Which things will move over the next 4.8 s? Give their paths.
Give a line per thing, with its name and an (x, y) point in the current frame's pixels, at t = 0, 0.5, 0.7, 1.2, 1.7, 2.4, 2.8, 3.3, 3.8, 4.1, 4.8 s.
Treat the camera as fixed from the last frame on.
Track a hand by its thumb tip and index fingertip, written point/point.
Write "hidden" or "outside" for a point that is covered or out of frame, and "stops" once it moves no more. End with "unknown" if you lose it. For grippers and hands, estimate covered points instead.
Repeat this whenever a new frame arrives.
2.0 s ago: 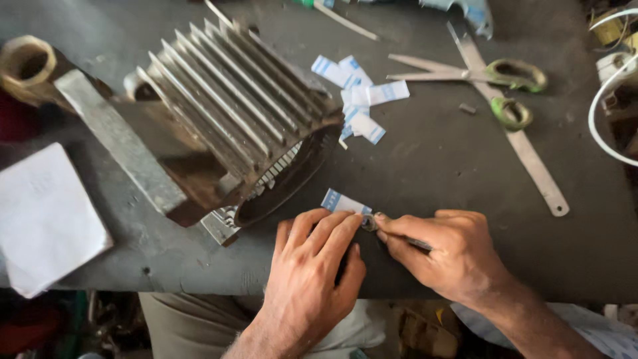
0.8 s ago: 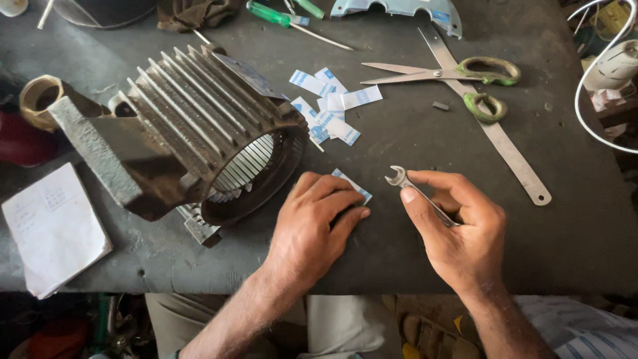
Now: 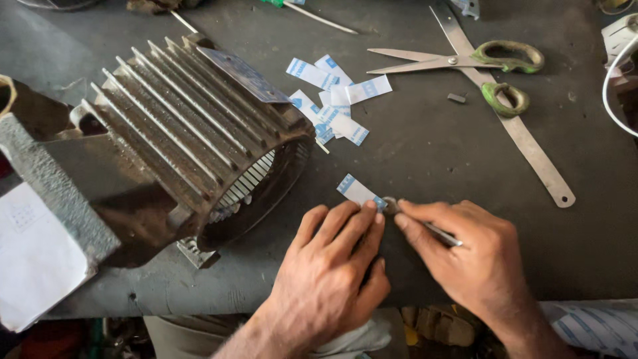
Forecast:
small steel open-ended wrench: (431, 228) (437, 235) (431, 235) (417, 243) (429, 247) (440, 200) stops
white and blue paper strip: (362, 194) (364, 195) (363, 200) (360, 208) (365, 215) (399, 245) (403, 251) (407, 247) (399, 280) (347, 324) (269, 227)
left hand: (379, 266)/(377, 216) (380, 264)/(378, 225) (380, 264)/(376, 225) (373, 262)/(367, 214) (362, 240)/(377, 208) (382, 248)/(376, 232) (377, 248)/(381, 231) (395, 271)/(398, 250) (369, 299)/(381, 287) (330, 355)/(340, 341) (230, 81)/(186, 52)
right hand: (404, 221)/(407, 204) (408, 222)/(414, 209) (407, 228)/(410, 213) (396, 241)/(397, 226) (403, 252)/(404, 232) (416, 246)/(418, 227) (392, 263)/(398, 231) (412, 256)/(416, 239) (397, 291)/(397, 264) (358, 331)/(352, 316) (252, 230)/(257, 218)

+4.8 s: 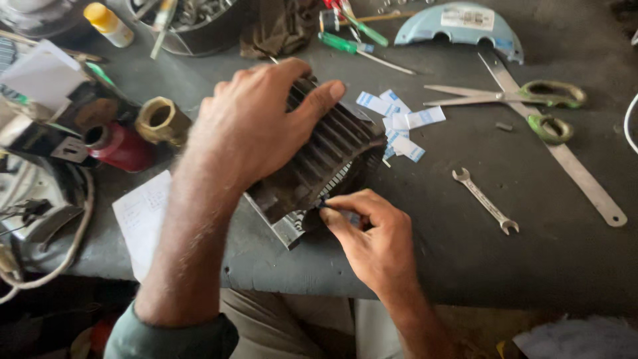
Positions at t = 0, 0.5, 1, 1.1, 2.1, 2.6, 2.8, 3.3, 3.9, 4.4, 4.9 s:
white and blue paper strip: (339, 210) (344, 203) (344, 203) (343, 205) (339, 212) (330, 205) (330, 206) (320, 209) (324, 197) stops
left hand: (331, 97)/(294, 80) (340, 83)/(300, 69) (339, 83)/(303, 66) (339, 84)/(303, 66) (335, 88)/(302, 71) (338, 89)/(304, 77) (336, 89)/(304, 78) (334, 93)/(303, 81) (340, 85)/(310, 68) (340, 88)/(308, 73) (338, 89)/(308, 74)
right hand: (326, 212)/(329, 203) (329, 203)/(332, 195) (330, 196)/(332, 195) (330, 196)/(332, 196) (324, 212)/(333, 196) (321, 207)/(329, 199) (326, 221)/(337, 214) (322, 212)/(326, 206) (326, 202)/(332, 198) stops

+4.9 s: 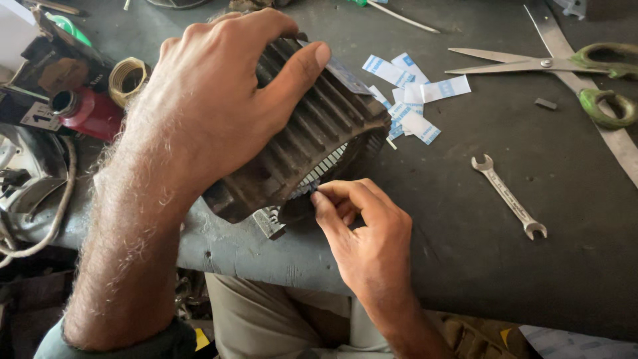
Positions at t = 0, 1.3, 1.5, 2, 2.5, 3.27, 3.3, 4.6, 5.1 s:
left hand: (320, 52)/(285, 27) (318, 52)/(283, 43) (317, 53)/(282, 42) (314, 58)/(281, 35) (316, 55)/(282, 32) (313, 56)/(279, 32) (312, 56)/(279, 32) (217, 141)/(227, 105) (216, 145)/(223, 115)

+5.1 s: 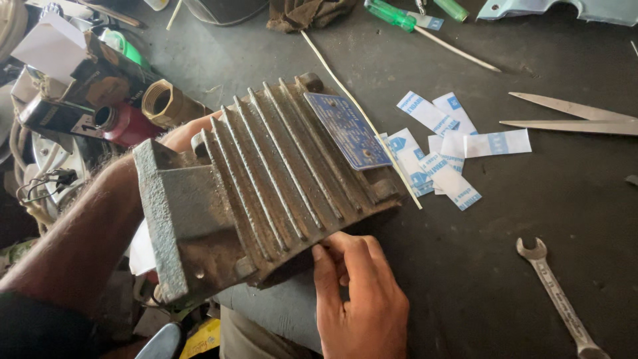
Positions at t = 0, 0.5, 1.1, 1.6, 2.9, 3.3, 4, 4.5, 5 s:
white and blue paper strip: (453, 182) (453, 182) (453, 182) (453, 182) (482, 227) (499, 225) (512, 247) (509, 246) (509, 237)
left hand: (233, 165)/(247, 131) (237, 160)/(248, 129) (244, 167)/(264, 129) (236, 153)/(264, 109) (431, 284)/(454, 275) (433, 270)/(449, 248) (439, 274)/(457, 257) (435, 271)/(454, 256) (438, 266)/(452, 249)
right hand: (318, 252)/(325, 244) (319, 253)/(325, 246) (313, 256)/(321, 245) (311, 266)/(326, 258) (504, 282)/(503, 226) (484, 266)/(473, 247) (475, 275)/(476, 255) (469, 280)/(470, 257) (472, 267)/(474, 240)

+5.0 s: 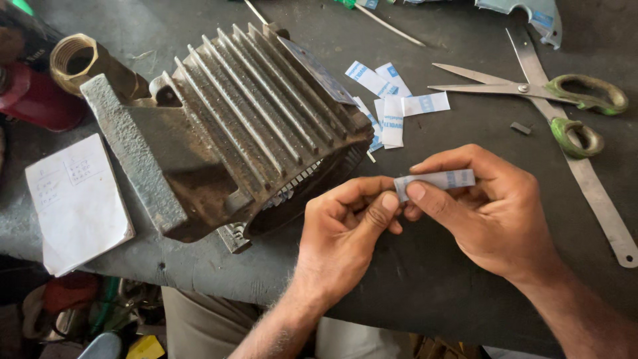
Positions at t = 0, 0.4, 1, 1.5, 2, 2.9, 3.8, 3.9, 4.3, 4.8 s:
white and blue paper strip: (435, 182) (435, 187) (407, 201) (417, 214) (416, 233) (431, 187) (432, 180) (433, 179) (434, 189) (426, 189)
left hand: (394, 197)/(401, 187) (398, 200)/(405, 194) (394, 201)/(391, 187) (403, 212)/(399, 194) (403, 214)/(408, 203) (394, 205)/(404, 191) (395, 203)/(401, 190) (395, 206)/(404, 192) (398, 211)/(404, 197) (404, 212)/(396, 188)
right hand: (420, 194)/(418, 175) (420, 198)/(419, 182) (424, 206)/(418, 189) (425, 199)/(420, 192) (429, 205)/(420, 202) (420, 200)/(417, 186) (419, 201)/(417, 183) (423, 195)/(421, 175) (424, 203)/(423, 190) (426, 189)/(433, 184)

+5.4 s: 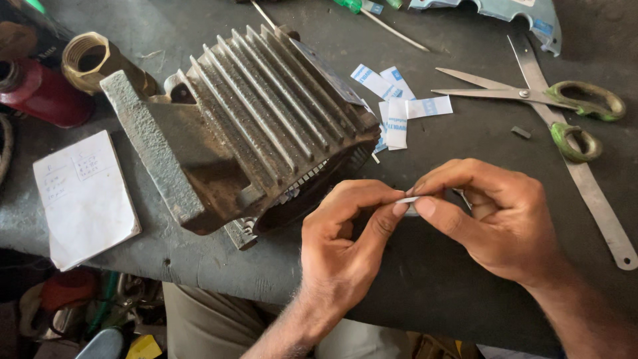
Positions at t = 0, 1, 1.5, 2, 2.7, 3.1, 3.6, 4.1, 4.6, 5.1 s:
small steel open-ended wrench: hidden hidden (468, 218) (463, 244) (470, 254) (462, 256) (448, 266) (524, 256) (537, 249) (518, 241)
white and blue paper strip: (409, 205) (415, 218) (388, 213) (391, 215) (396, 215) (393, 219) (398, 225) (424, 241) (438, 214) (431, 196)
left hand: (400, 211)/(399, 198) (406, 213)/(400, 198) (378, 255)/(404, 229) (402, 286)/(410, 239) (400, 300)/(406, 243) (401, 292)/(407, 237) (395, 285)/(407, 224) (418, 246)/(428, 230) (429, 249)/(426, 228) (428, 253)/(442, 227)
right hand: (429, 209)/(423, 195) (436, 197)/(429, 196) (473, 236)/(490, 228) (449, 242)/(456, 229) (443, 248)/(447, 228) (439, 250)/(440, 235) (425, 266)/(429, 249) (508, 240)/(505, 222) (518, 230)/(519, 217) (497, 229)/(507, 206)

